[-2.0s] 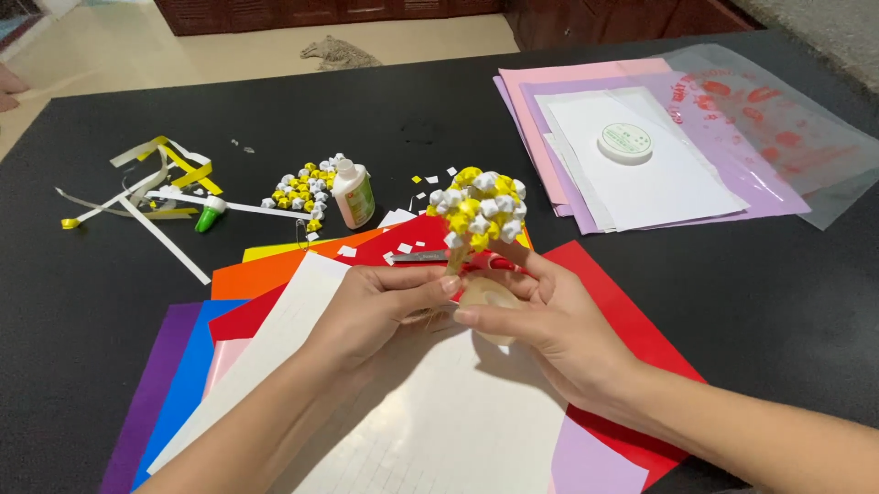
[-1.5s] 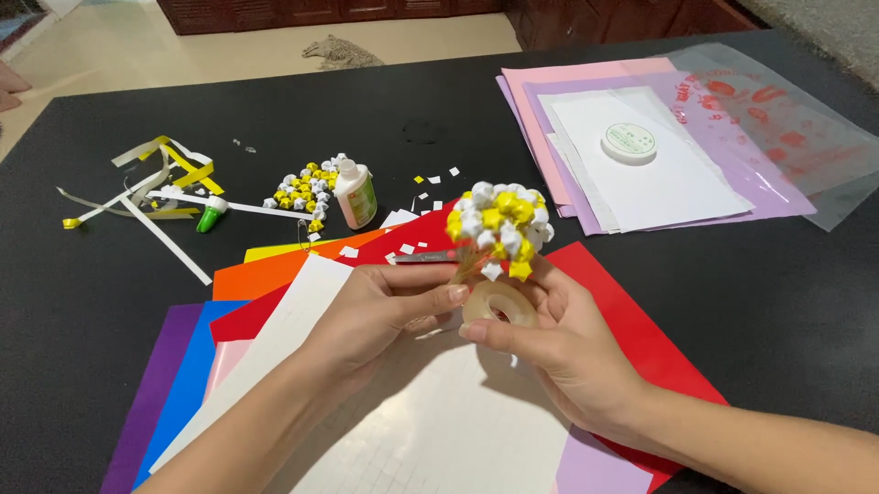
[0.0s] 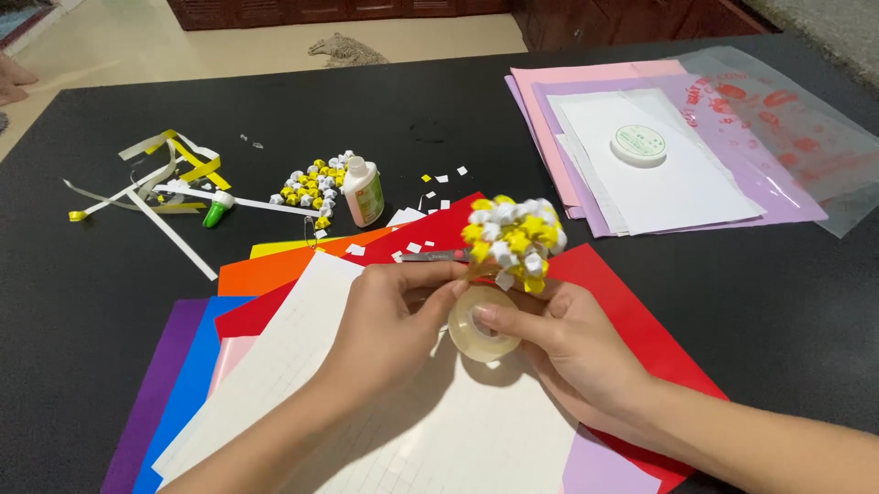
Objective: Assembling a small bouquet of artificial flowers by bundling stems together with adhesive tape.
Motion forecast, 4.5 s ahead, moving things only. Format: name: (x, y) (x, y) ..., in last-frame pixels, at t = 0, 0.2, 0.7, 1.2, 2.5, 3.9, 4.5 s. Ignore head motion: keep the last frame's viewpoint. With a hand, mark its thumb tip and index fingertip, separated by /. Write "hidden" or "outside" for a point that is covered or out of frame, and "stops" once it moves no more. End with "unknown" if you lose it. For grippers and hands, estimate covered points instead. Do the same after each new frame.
yellow and white paper star bouquet: (510, 247) (499, 238) (481, 214) (468, 188) (419, 174) (391, 129) (439, 149)
roll of clear tape: (483, 324) (489, 317) (494, 301) (431, 263) (395, 255) (409, 338) (409, 338)
pink-handled scissors: (450, 255) (450, 255) (474, 256) (497, 257) (518, 247) (532, 235) (527, 261)
left hand: (464, 285)/(474, 269) (465, 279)/(480, 266) (461, 257)/(477, 250) (441, 239)/(445, 234) (382, 207)/(400, 203) (375, 193)/(386, 181) (413, 213)/(442, 217)
right hand: (481, 311)/(471, 281) (491, 307)/(474, 280) (496, 286)/(477, 256) (502, 256)/(487, 242) (548, 266)/(517, 220) (557, 246)/(541, 208) (563, 270)/(534, 229)

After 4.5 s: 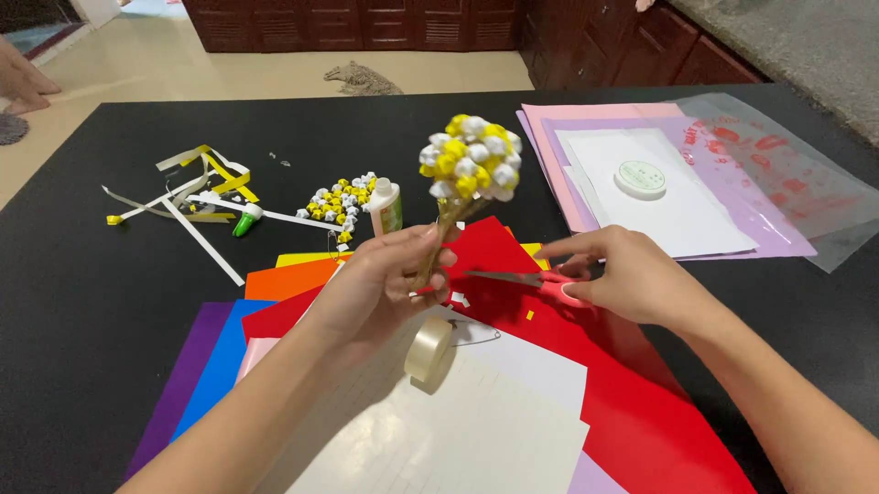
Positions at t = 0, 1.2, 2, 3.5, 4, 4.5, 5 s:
yellow and white paper star bouquet: (464, 176) (489, 221) (501, 250) (520, 257) (506, 260) (511, 214) (501, 227)
pink-handled scissors: (538, 281) (554, 268) stops
left hand: (439, 232)/(462, 237) (479, 275)/(491, 309) (479, 293)/(490, 292) (506, 302)/(509, 280) (493, 292)/(494, 272) (488, 273)/(489, 251) (498, 278)/(494, 255)
right hand: (571, 292)/(544, 253) (498, 313)/(480, 289) (486, 311)/(464, 304) (498, 299)/(483, 289) (497, 304)/(469, 300) (486, 285)/(472, 285) (478, 292)/(461, 305)

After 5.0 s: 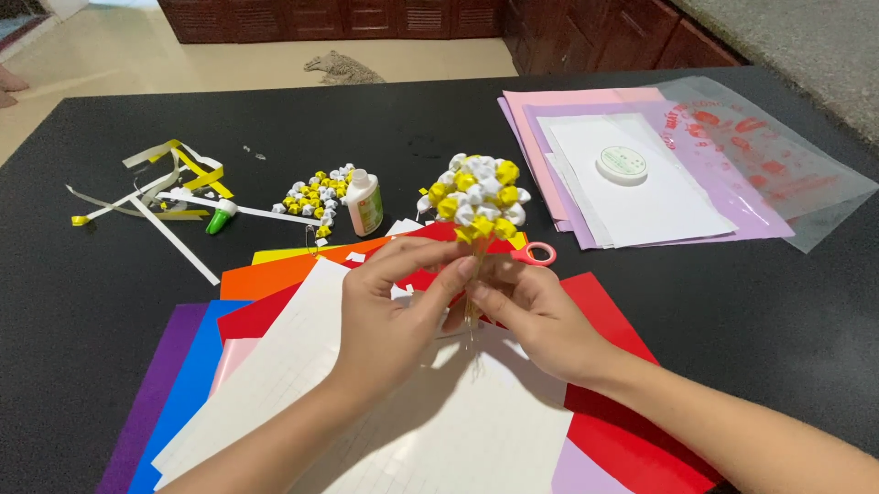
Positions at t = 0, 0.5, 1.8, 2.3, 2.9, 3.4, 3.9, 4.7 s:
yellow and white paper star bouquet: (477, 215) (475, 222) (487, 215) (488, 220) (487, 224) (487, 226) (495, 224) (498, 219)
left hand: (475, 268)/(471, 245) (473, 273)/(469, 262) (465, 270)/(465, 256) (455, 268)/(459, 256) (450, 276)/(456, 267) (446, 276)/(444, 282) (445, 274)/(462, 275) (465, 268)/(464, 260)
right hand: (455, 282)/(439, 296) (457, 295)/(436, 296) (478, 281)/(458, 265) (472, 283)/(449, 272) (472, 282)/(462, 295) (471, 291)/(451, 289) (476, 288)/(454, 277) (477, 282)/(456, 263)

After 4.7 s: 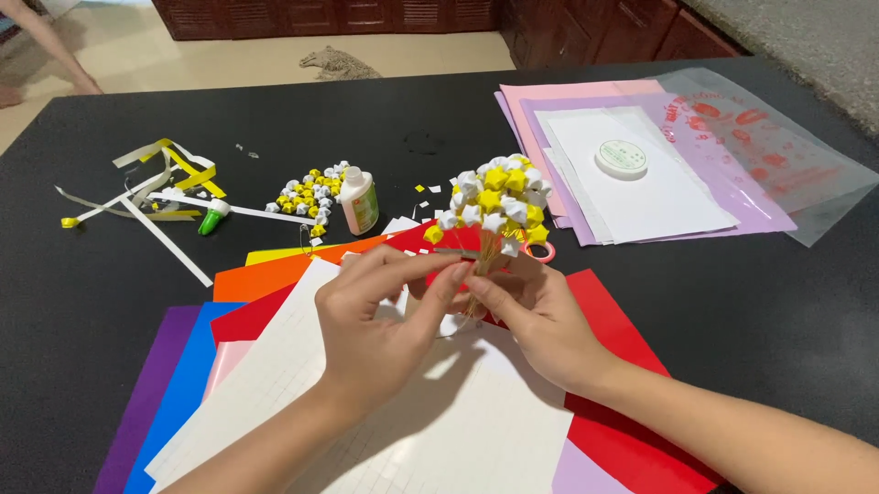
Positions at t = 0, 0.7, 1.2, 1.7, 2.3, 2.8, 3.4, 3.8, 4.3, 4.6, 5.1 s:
yellow and white paper star bouquet: (494, 215) (480, 232) (483, 226) (492, 223) (488, 226) (487, 231) (500, 229) (494, 229) (480, 240) (495, 227) (512, 218)
left hand: (461, 267)/(459, 259) (457, 276)/(461, 268) (450, 276)/(459, 290) (462, 271)/(466, 266) (467, 281)/(469, 270) (453, 285)/(444, 319) (469, 292)/(469, 313) (445, 263)/(451, 261) (441, 272)/(455, 278) (449, 266)/(458, 287) (441, 259)/(441, 258)
right hand: (474, 281)/(452, 261) (464, 301)/(451, 293) (466, 291)/(444, 275) (459, 283)/(446, 276) (463, 291)/(455, 295) (458, 296)/(449, 295) (465, 296)/(459, 286) (462, 299)/(444, 262) (452, 314)/(441, 294) (468, 292)/(461, 238) (470, 281)/(479, 294)

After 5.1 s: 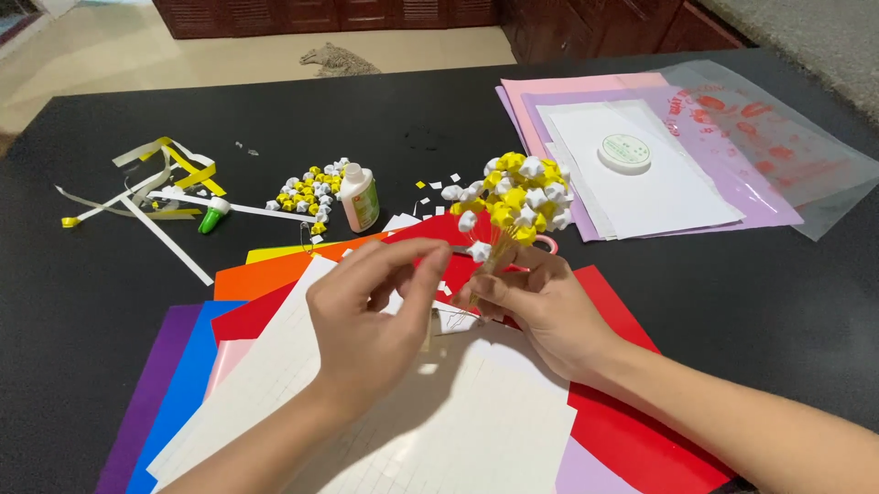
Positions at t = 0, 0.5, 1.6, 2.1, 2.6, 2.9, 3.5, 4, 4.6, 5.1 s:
yellow and white paper star bouquet: (515, 213) (505, 221) (501, 224) (498, 220) (499, 220) (502, 229) (494, 229) (503, 225) (513, 238) (507, 243)
left hand: (443, 254)/(444, 253) (463, 267)/(468, 253) (464, 269)/(474, 278) (470, 277)/(471, 269) (488, 297)/(487, 290) (469, 277)/(461, 268) (470, 278)/(469, 282) (480, 288)/(479, 289) (456, 274)/(463, 268) (452, 273)/(462, 265)
right hand: (472, 276)/(482, 289) (462, 300)/(456, 279) (464, 290)/(466, 292) (471, 279)/(460, 284) (473, 296)/(462, 289) (468, 295)/(462, 289) (465, 300)/(465, 301) (469, 288)/(464, 290) (470, 289)/(471, 280) (461, 302)/(460, 279)

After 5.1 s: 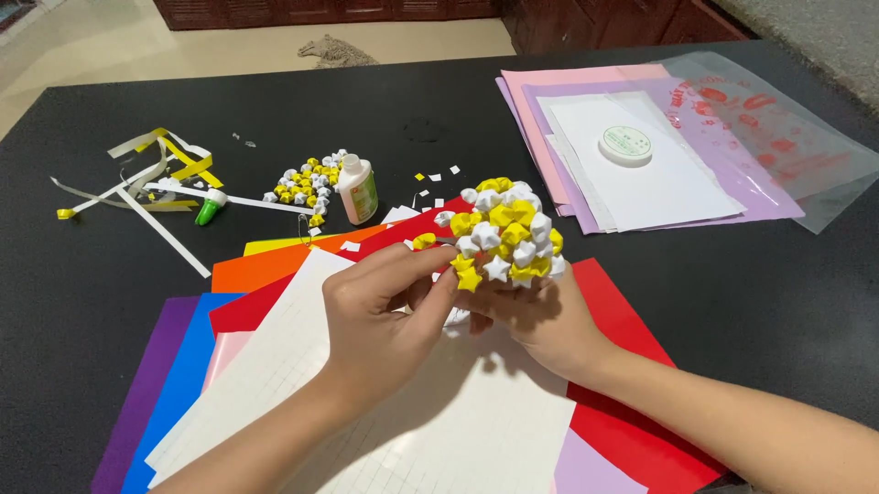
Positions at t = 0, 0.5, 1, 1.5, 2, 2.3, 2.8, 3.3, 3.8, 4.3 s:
yellow and white paper star bouquet: (504, 239) (509, 224) (503, 213) (502, 208) (494, 213) (493, 214) (495, 208) (498, 204) (482, 215) (478, 216)
left hand: (449, 269)/(458, 261) (441, 276)/(471, 272) (462, 267)/(455, 231) (452, 269)/(452, 246) (450, 260)/(457, 234) (454, 259)/(447, 248) (422, 234)/(406, 253) (422, 223)/(424, 221) (457, 253)/(456, 240) (464, 274)/(476, 268)
right hand: (458, 299)/(457, 275) (461, 285)/(474, 310) (467, 279)/(457, 278) (475, 276)/(460, 276) (466, 282)/(451, 277) (469, 280)/(456, 271) (476, 271)/(466, 284) (475, 266)/(463, 279) (475, 279)/(466, 307) (474, 281)/(477, 310)

